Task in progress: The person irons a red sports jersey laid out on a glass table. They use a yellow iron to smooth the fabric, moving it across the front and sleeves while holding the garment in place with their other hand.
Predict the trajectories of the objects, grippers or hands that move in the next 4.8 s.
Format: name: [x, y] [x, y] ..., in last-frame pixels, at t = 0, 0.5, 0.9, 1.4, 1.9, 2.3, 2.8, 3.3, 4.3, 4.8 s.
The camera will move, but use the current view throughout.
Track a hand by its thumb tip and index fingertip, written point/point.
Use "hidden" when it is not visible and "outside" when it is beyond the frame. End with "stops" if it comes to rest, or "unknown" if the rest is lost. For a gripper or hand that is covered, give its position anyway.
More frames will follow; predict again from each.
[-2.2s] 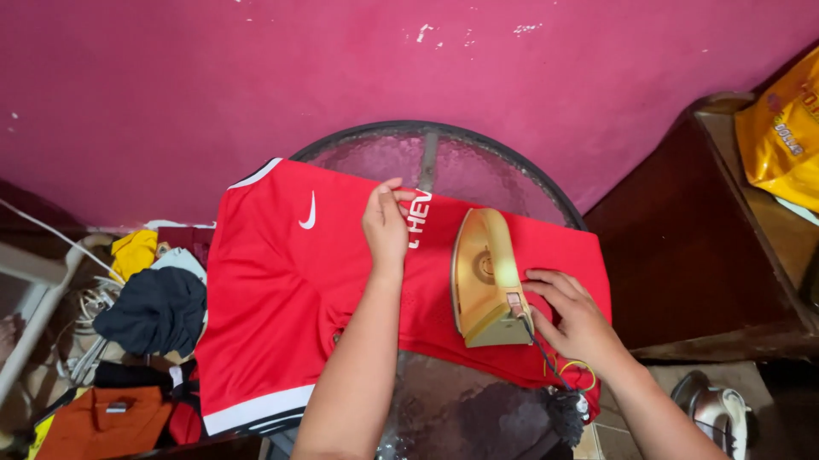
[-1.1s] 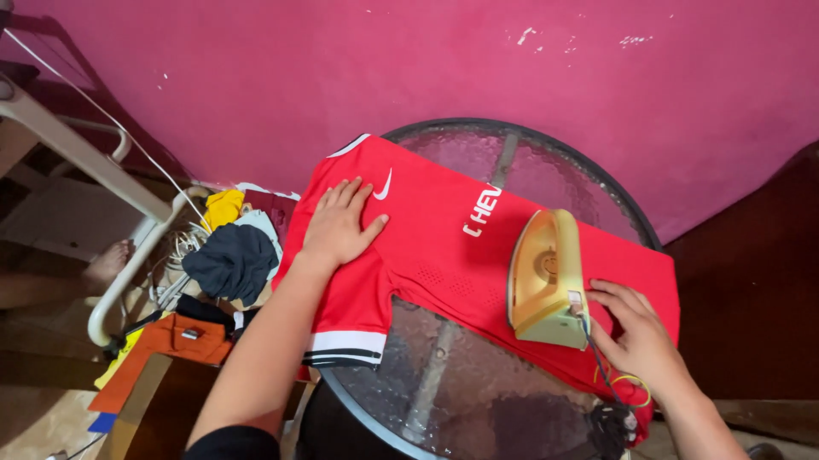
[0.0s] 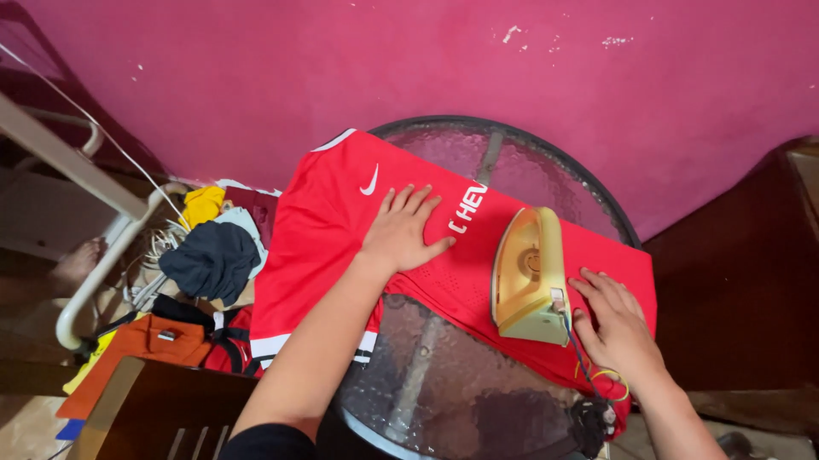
yellow iron: [531, 277] [528, 273] [529, 276] [511, 291] [546, 278] [509, 251] [471, 265] [485, 237] [435, 246] [435, 246]
left hand: [454, 239]/[438, 198] [452, 247]/[439, 203] [425, 277]/[413, 220] [408, 300]/[393, 236] [406, 302]/[386, 238] [406, 305]/[385, 241] [403, 305]/[384, 240] [402, 303]/[383, 240] [381, 287]/[380, 240] [411, 301]/[402, 256]
right hand: [579, 312]/[573, 280] [544, 330]/[551, 288] [535, 323]/[550, 303] [519, 339]/[537, 314] [548, 303]/[565, 309] [513, 275]/[535, 261] [492, 293]/[509, 273] [494, 252]/[510, 246] [524, 257]/[543, 234] [575, 266]/[587, 239]

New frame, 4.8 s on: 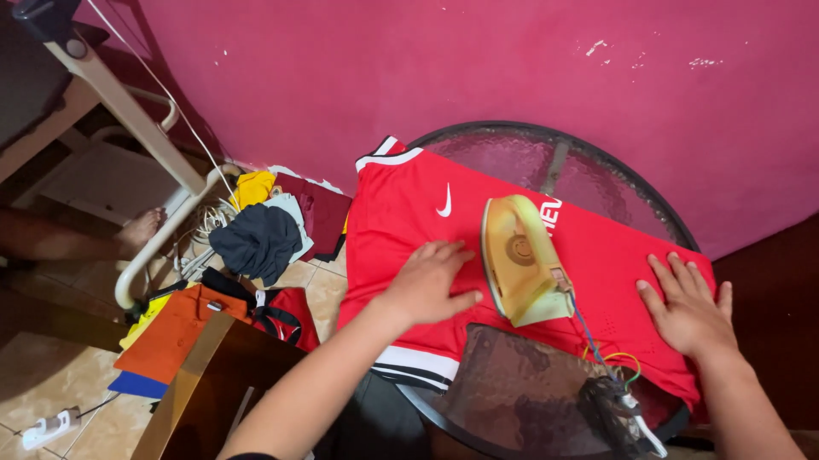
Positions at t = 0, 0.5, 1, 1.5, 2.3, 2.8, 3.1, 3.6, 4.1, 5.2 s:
red sports jersey: [505, 271] [499, 270] [505, 263] [501, 260] stops
left hand: [479, 294]/[469, 251] [426, 209]/[411, 182] [419, 187]/[413, 170] [411, 186]/[411, 168] [405, 198]/[415, 170] [403, 201]/[413, 171] [403, 198]/[416, 170] [438, 317]/[421, 259] [419, 381]/[409, 333] [445, 263]/[430, 216]
right hand: [640, 281]/[651, 256] [575, 240]/[589, 215] [587, 240]/[597, 216] [586, 239]/[596, 216] [584, 237]/[596, 216] [588, 243]/[597, 219] [581, 244]/[585, 220] [584, 246]/[587, 221] [583, 246]/[586, 223] [589, 243]/[590, 225]

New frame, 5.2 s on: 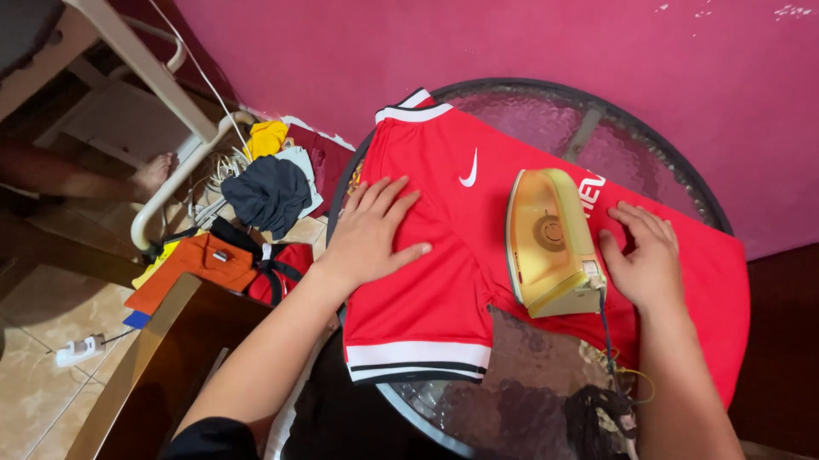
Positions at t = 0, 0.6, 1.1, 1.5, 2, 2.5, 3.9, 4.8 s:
left hand: [430, 245]/[420, 190] [445, 208]/[429, 165] [453, 214]/[432, 154] [453, 219]/[434, 153] [430, 190]/[430, 153] [421, 199]/[427, 157] [417, 181]/[404, 138] [416, 178]/[409, 141]

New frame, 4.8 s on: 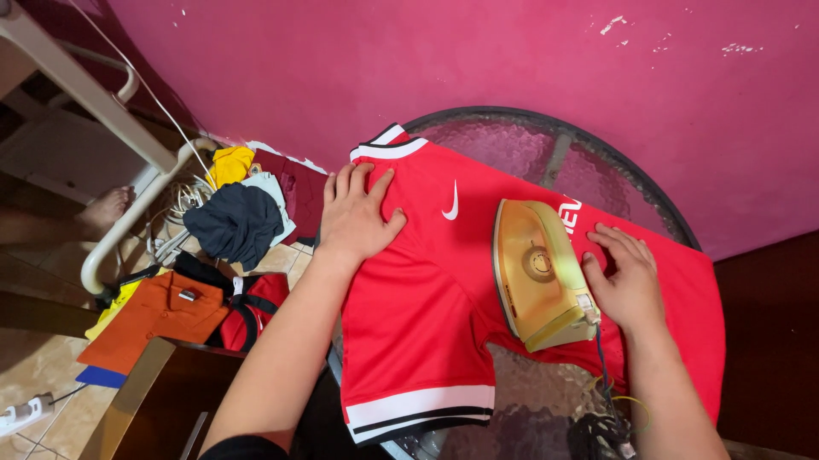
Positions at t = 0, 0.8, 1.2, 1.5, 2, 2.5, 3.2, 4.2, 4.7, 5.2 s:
yellow iron: [541, 273] [541, 273] [539, 271] [525, 259] [486, 226] [464, 214] [457, 224] stops
left hand: [399, 212]/[389, 174] [401, 212]/[388, 172] [400, 210]/[386, 172] [401, 210]/[386, 171] [399, 210]/[385, 171] [395, 211]/[383, 171] [371, 197]/[374, 162] stops
right hand: [587, 258]/[589, 236] [591, 255]/[599, 234] [560, 284]/[571, 240] [538, 262]/[565, 224] [488, 237]/[522, 191] [474, 226]/[491, 179] [472, 241]/[487, 226] stops

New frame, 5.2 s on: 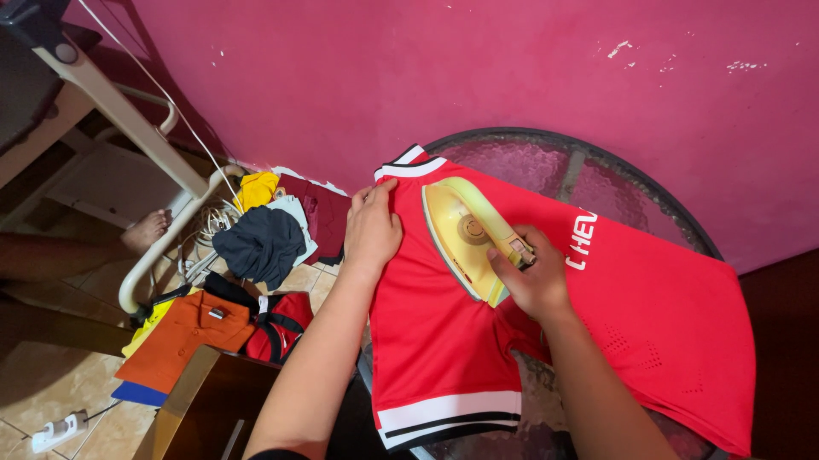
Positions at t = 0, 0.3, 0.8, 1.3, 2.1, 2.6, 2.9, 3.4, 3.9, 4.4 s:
left hand: [392, 217]/[395, 184] [392, 217]/[396, 184] [392, 217]/[397, 187] [392, 217]/[397, 189] [391, 217]/[398, 190] [392, 217]/[398, 190] [380, 229]/[387, 201] [372, 413]/[349, 371] outside outside
right hand: [491, 251]/[505, 237] [492, 251]/[504, 237] [490, 250]/[505, 236] [489, 251]/[503, 237] [489, 251]/[502, 237] [488, 250]/[503, 235] [488, 250]/[513, 220] [478, 290]/[537, 235] [509, 329]/[570, 274] [497, 341]/[538, 289]

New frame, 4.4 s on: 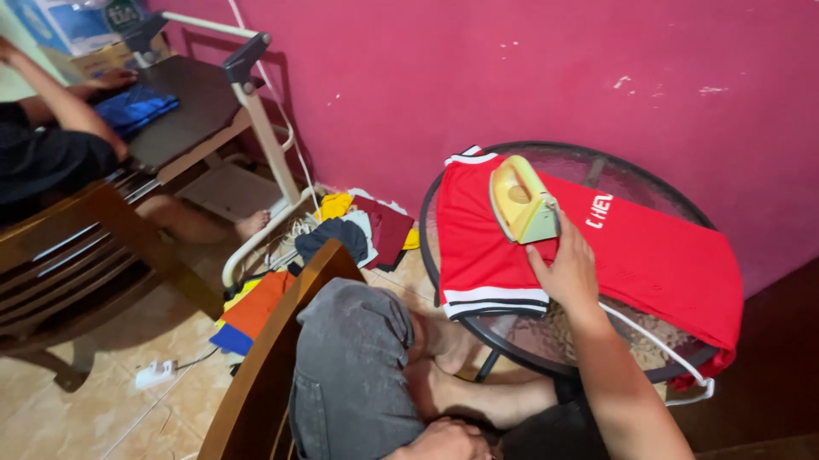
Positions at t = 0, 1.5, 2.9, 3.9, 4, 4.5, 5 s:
left hand: outside [492, 424]/[495, 425] [486, 425]/[490, 426] [485, 425]/[486, 427] [485, 425]/[488, 427] [491, 423]/[492, 428] [493, 432]/[493, 434]
right hand: [531, 249]/[561, 211] [528, 256]/[550, 221] [530, 256]/[547, 224] [530, 257]/[547, 225] [529, 257]/[547, 225] [530, 255]/[545, 223] [528, 256]/[540, 228]

